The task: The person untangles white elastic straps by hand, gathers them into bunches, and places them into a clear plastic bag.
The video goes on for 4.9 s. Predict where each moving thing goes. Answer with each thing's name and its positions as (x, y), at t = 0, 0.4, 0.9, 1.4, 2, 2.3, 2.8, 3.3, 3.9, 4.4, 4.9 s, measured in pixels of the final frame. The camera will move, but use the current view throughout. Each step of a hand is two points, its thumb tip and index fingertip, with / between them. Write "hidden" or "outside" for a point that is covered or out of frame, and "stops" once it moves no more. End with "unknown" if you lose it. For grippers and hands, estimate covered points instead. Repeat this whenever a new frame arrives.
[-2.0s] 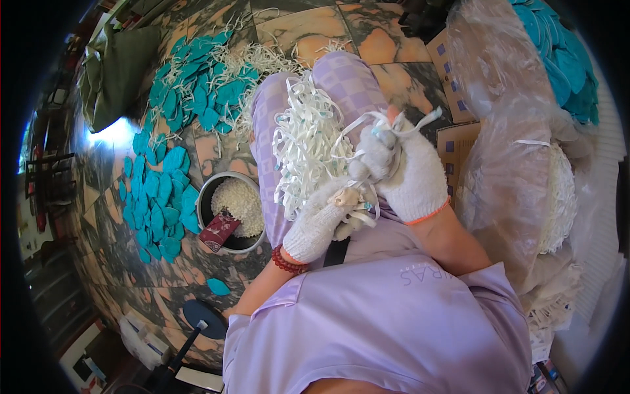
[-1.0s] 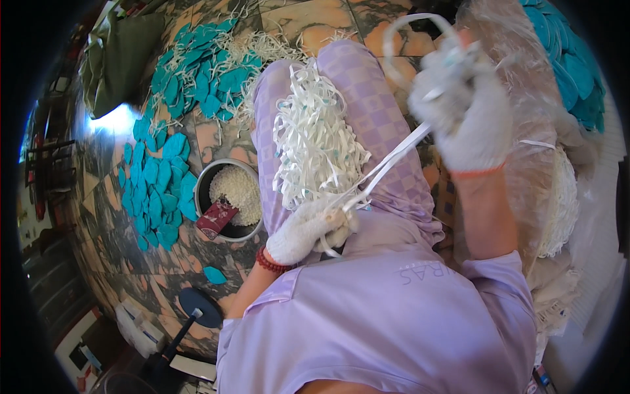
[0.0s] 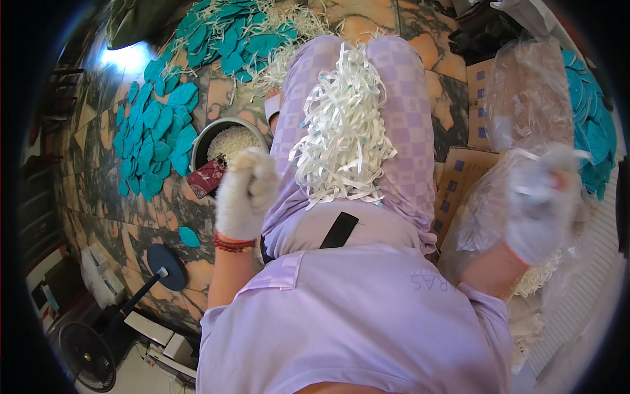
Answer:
bunch of white elastic straps: (539, 185) (390, 167) (392, 175) (444, 183) (422, 176) (400, 172) (450, 159) (491, 143) (440, 163) (454, 166) (426, 168)
left hand: (245, 152)/(255, 176) (238, 159)/(230, 146) (287, 140)/(281, 107) (389, 191)/(388, 186) (389, 183)/(389, 191) (386, 176)/(380, 193) (382, 200)/(375, 219) (353, 221)/(343, 242) (369, 167)/(387, 190) (379, 184)/(379, 195) (374, 177)/(373, 195)
right hand: (560, 185)/(556, 179) (373, 169)/(380, 153) (394, 178)/(387, 169) (491, 173)/(462, 181) (422, 180)/(421, 123) (405, 174)/(397, 177) (473, 120)/(474, 143) (513, 121)/(512, 133) (490, 119)/(482, 151) (487, 150)/(460, 102) (425, 172)/(418, 177)

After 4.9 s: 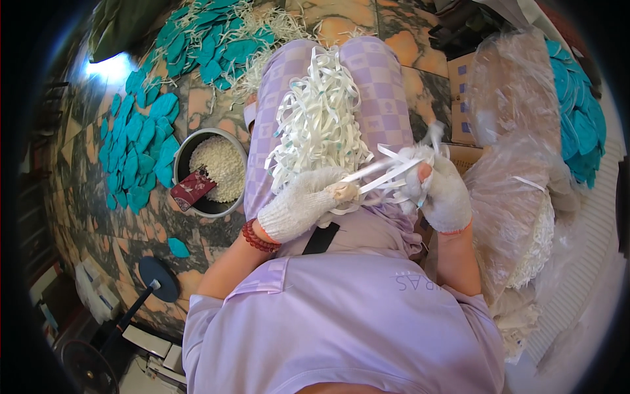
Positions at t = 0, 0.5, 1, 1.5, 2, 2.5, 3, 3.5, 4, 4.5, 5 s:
bunch of white elastic straps: (406, 172) (449, 184) (453, 189) (416, 187) (509, 164) (421, 178) (381, 157) (416, 189) (427, 174) (392, 190) (560, 219)
left hand: (353, 183)/(353, 201) (328, 175)/(334, 199) (314, 181)/(326, 186) (384, 211)/(378, 210) (327, 213)/(326, 223) (290, 159)/(324, 152) (192, 152)/(204, 143) (328, 179)/(337, 126) (366, 196)/(377, 188) (380, 197)/(372, 187) (260, 180)/(262, 176)
right hand: (405, 176)/(398, 181) (485, 164)/(457, 180) (476, 183)/(457, 186) (428, 180)/(413, 187) (549, 155)/(541, 163) (416, 160)/(409, 146) (369, 162)/(374, 153) (402, 186)/(393, 183) (447, 156)/(430, 150) (393, 176)/(379, 171) (591, 238)/(589, 230)

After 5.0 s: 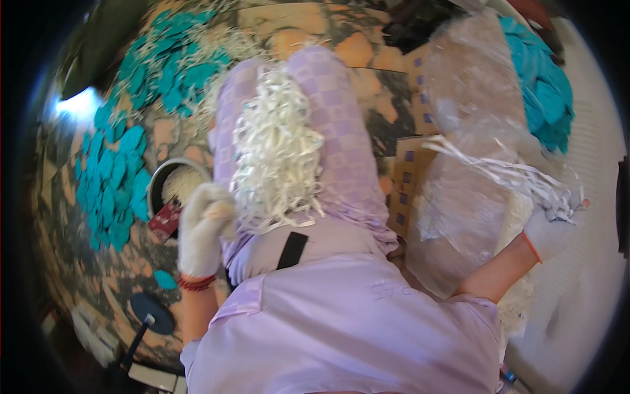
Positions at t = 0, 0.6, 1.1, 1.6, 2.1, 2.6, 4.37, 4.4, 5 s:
bunch of white elastic straps: hidden hidden hidden hidden hidden (459, 205) hidden hidden (350, 177)
left hand: (226, 206)/(227, 202) (173, 196)/(173, 190) (193, 188)/(189, 178) (274, 201)/(266, 186) (320, 195)/(320, 140) (342, 257)/(336, 252) (295, 233)/(298, 248) (295, 233)/(298, 247) (331, 205)/(321, 160)
right hand: (573, 198)/(570, 192) (535, 220)/(539, 211) (411, 128)/(410, 122) (304, 111)/(305, 109) (331, 192)/(325, 187) (502, 179)/(462, 149) (359, 138)/(358, 124) (345, 142)/(345, 126) (353, 184)/(347, 175)

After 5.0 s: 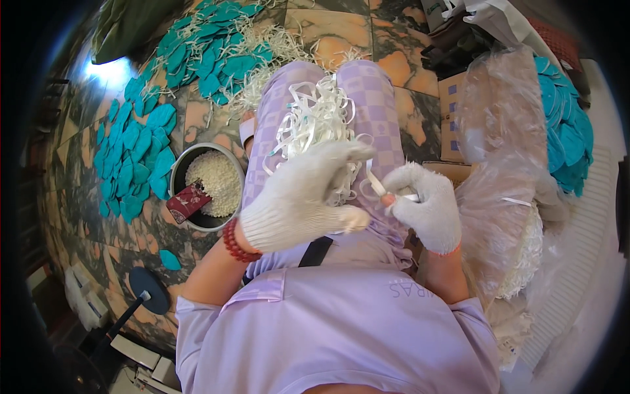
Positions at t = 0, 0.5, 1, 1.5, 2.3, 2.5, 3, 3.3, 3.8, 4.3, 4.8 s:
bunch of white elastic straps: (386, 191) (384, 190) (485, 160) (373, 158) (461, 201) (445, 190) (395, 211) (380, 208) (437, 208) (423, 202) (443, 241)
left hand: (368, 214)/(364, 170) (377, 208)/(367, 214) (331, 238)/(319, 253) (331, 211)/(335, 224) (378, 219)/(371, 220) (366, 216)/(356, 221) (362, 222)/(361, 218) (359, 217)/(359, 215) (358, 238)/(352, 250) (355, 219)/(361, 228) (360, 174)/(371, 187)
right hand: (387, 199)/(383, 189) (393, 185)/(388, 171) (496, 147)/(491, 142) (356, 157)/(367, 136) (508, 177)/(487, 183) (480, 167)/(468, 164) (383, 220)/(364, 181) (363, 222)/(355, 206) (493, 171)/(476, 199) (494, 165)/(468, 193) (548, 191)/(513, 204)

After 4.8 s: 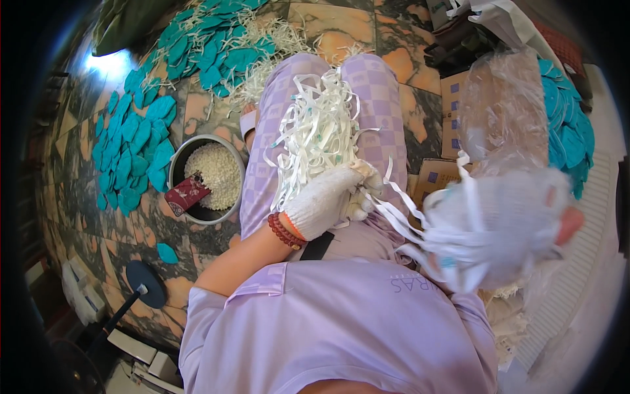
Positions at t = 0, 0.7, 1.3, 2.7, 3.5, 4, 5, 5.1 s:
bunch of white elastic straps: hidden hidden hidden (382, 172) (407, 184) (421, 187) (448, 193) (439, 196)
left hand: (366, 168)/(376, 181) (265, 151)/(282, 157) (220, 170)/(212, 165) (286, 159)/(281, 120) (362, 206)/(358, 225) (362, 212)/(360, 224) (358, 226)/(359, 242) (359, 215)/(366, 225)
right hand: (553, 191)/(520, 201) (587, 267)/(596, 268) (436, 180)/(446, 142) (390, 188)/(393, 180) (452, 170)/(442, 181) (359, 229)/(354, 180) (524, 135)/(515, 178) (527, 136)/(514, 188)

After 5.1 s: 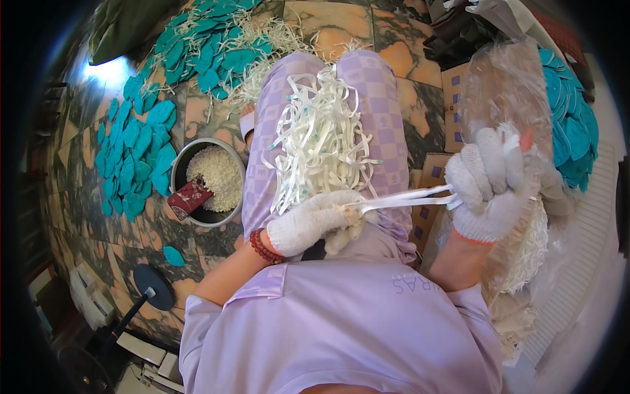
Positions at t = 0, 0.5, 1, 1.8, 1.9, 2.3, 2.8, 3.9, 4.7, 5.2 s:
bunch of white elastic straps: (438, 195) (459, 168) (379, 170) (402, 195) (396, 192) (397, 183) (394, 181) (514, 168) (455, 210) (445, 204)
left hand: (358, 215)/(366, 225) (347, 198)/(358, 216) (337, 200)/(344, 190) (374, 230)/(366, 222) (372, 229)/(366, 214) (382, 217)/(379, 197) (388, 207)/(388, 192) (333, 223)/(328, 222) (356, 199)/(355, 178) (383, 217)/(383, 212)
right hand: (529, 131)/(516, 186) (467, 159)/(456, 147) (378, 170)/(379, 160) (408, 181)/(404, 187) (404, 177)/(403, 182) (387, 179)/(399, 183) (392, 168)/(385, 158) (564, 151)/(560, 159) (511, 164)/(494, 200) (483, 153)/(464, 177)

